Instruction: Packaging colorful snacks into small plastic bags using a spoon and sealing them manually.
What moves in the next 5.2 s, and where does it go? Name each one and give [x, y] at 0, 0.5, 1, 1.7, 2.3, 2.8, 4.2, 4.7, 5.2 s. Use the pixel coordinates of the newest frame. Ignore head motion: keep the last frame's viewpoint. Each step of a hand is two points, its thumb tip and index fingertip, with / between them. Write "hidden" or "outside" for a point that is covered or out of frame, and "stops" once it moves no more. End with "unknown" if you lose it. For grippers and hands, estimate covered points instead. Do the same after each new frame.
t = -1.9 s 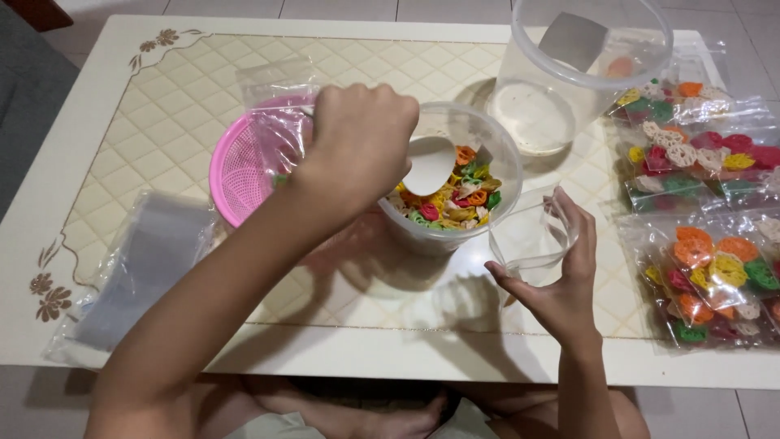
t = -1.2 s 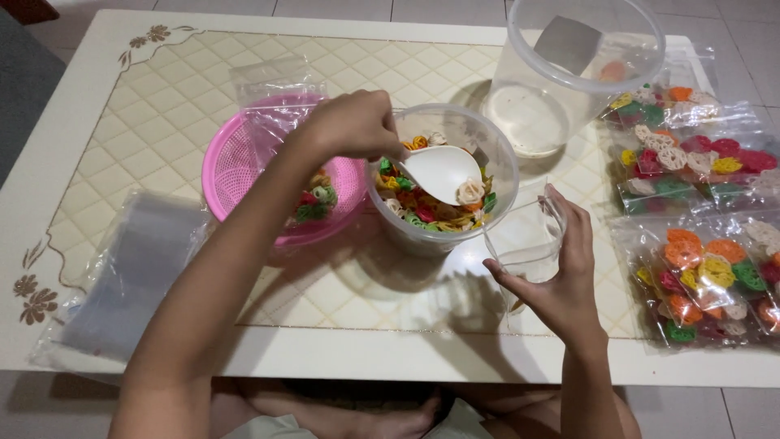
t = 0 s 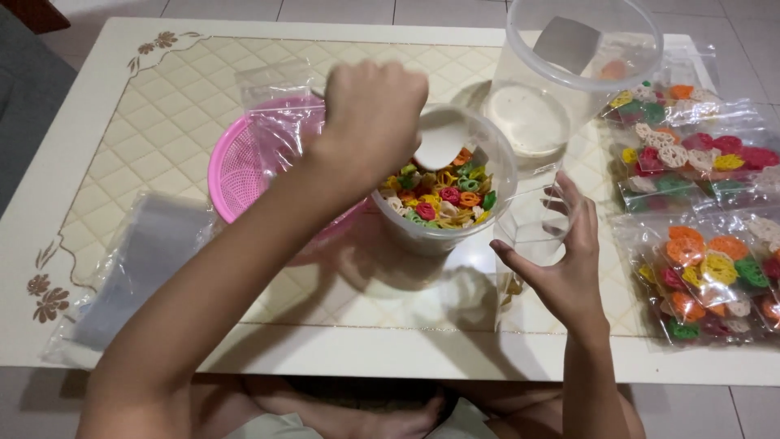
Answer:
white plastic spoon: [436, 141] [430, 177] [442, 186] [444, 183] [458, 145] [485, 126] [417, 177] [428, 172] [433, 193]
small clear zip bag: [526, 246] [523, 239] [523, 239] [521, 244] [517, 247] [517, 246] [509, 241] stops
cream snack piece: hidden hidden hidden [470, 202] [485, 151] hidden hidden hidden hidden
left hand: [403, 129]/[401, 120] [400, 159]/[388, 157] [407, 172]/[391, 174] [407, 169]/[395, 177] [414, 131]/[399, 140] [436, 117]/[418, 124] [375, 155]/[369, 155] [390, 159]/[384, 157] [400, 180]/[380, 186]
right hand: [498, 245]/[561, 173] [494, 233]/[559, 164] [493, 233]/[558, 164] [491, 237]/[555, 167] [482, 251]/[537, 171] [488, 249]/[543, 170] [478, 247]/[538, 168] stops

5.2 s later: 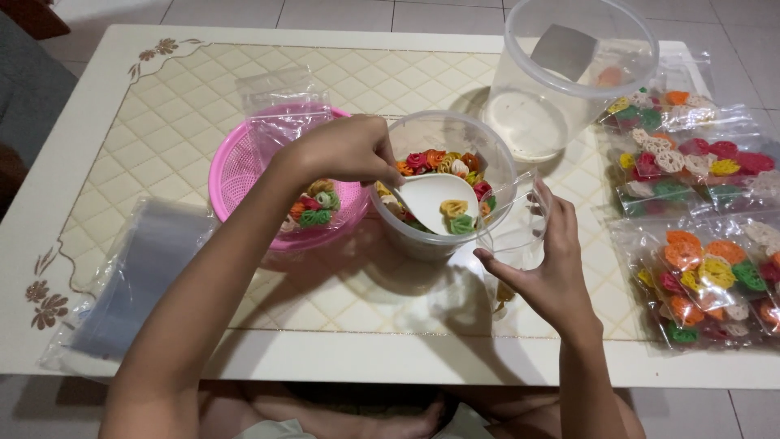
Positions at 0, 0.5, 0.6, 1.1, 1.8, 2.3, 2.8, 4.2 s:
white plastic spoon: [433, 200] [417, 155] [413, 151] [479, 159] [408, 139] [430, 186] [434, 176] [438, 179]
small clear zip bag: [511, 250] [512, 251] [514, 253] [510, 254] [488, 307] [519, 264] [528, 258] [516, 255]
golden-brown snack piece: [453, 209] [439, 170] [435, 164] [501, 184] hidden hidden hidden hidden
green snack piece: [461, 224] [455, 189] hidden hidden hidden hidden hidden hidden
red snack piece: hidden hidden hidden hidden hidden [445, 208] [469, 192] hidden
left hand: [400, 187]/[380, 193] [382, 149]/[362, 160] [377, 145]/[356, 157] [438, 146]/[428, 153] [374, 133]/[363, 142] [398, 170]/[392, 174] [389, 163]/[387, 165] [405, 167]/[399, 166]
right hand: [480, 254]/[539, 175] [481, 258]/[537, 180] [481, 259]/[535, 181] [479, 259]/[535, 181] [553, 246]/[567, 186] [503, 253]/[558, 184] [498, 263]/[553, 188] [489, 252]/[537, 177]

